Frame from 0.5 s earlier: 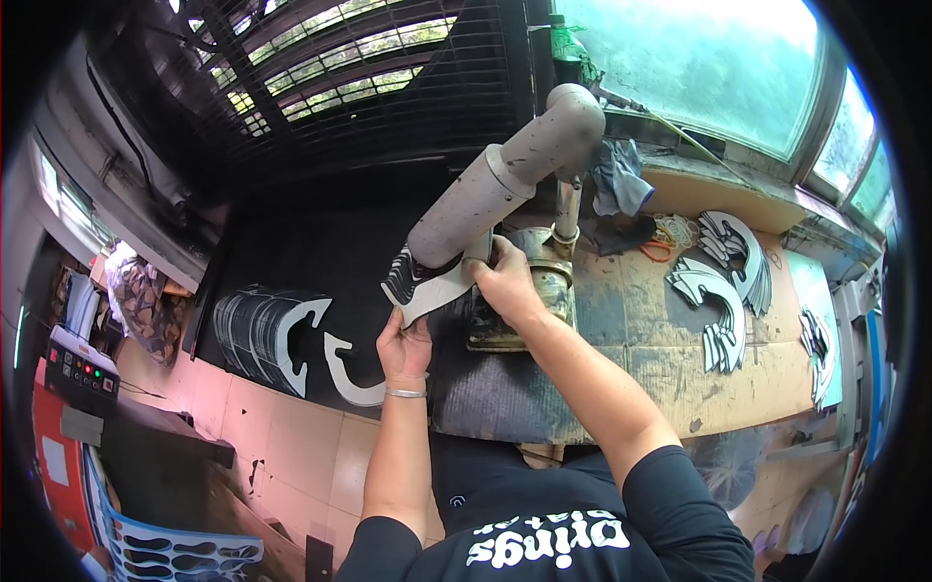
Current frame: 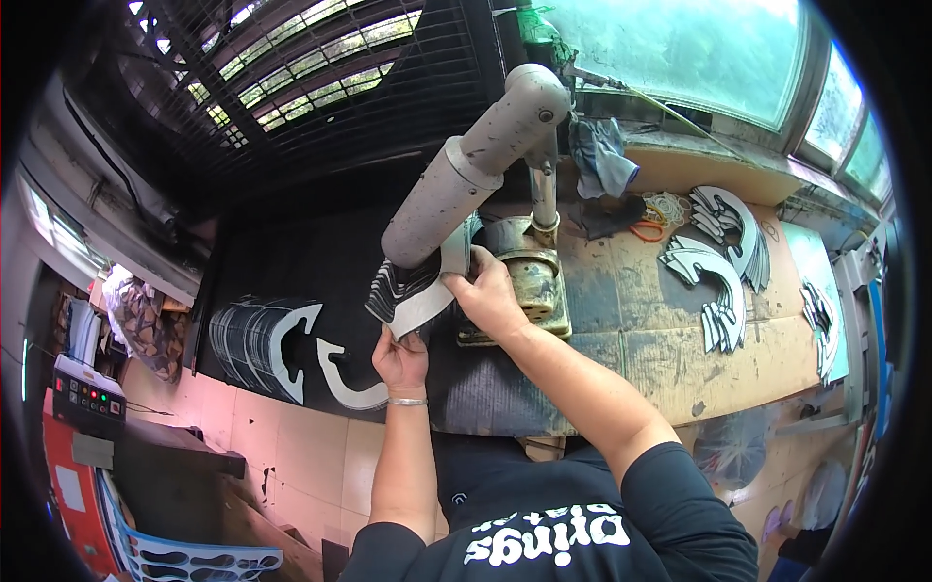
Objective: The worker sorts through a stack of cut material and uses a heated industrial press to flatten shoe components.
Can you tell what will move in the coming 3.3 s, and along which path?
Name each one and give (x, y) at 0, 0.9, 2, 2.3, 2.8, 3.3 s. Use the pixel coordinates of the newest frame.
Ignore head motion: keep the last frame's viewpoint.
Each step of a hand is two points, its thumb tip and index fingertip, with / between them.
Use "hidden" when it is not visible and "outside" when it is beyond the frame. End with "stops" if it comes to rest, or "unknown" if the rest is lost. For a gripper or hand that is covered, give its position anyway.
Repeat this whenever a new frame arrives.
stack of curved grey-and-black shoe pieces: (428, 297) (444, 263) (448, 401) (400, 419) (367, 401) (368, 398)
left hand: (383, 328)/(390, 311) (427, 274)/(420, 241) (413, 406)/(400, 381) (356, 403)/(349, 382) (332, 376)/(331, 363) (332, 374)/(319, 364)
right hand: (449, 274)/(456, 256) (471, 243)/(475, 234) (483, 358)/(465, 347) (448, 388)/(442, 367) (399, 390)/(401, 377) (414, 392)/(425, 344)

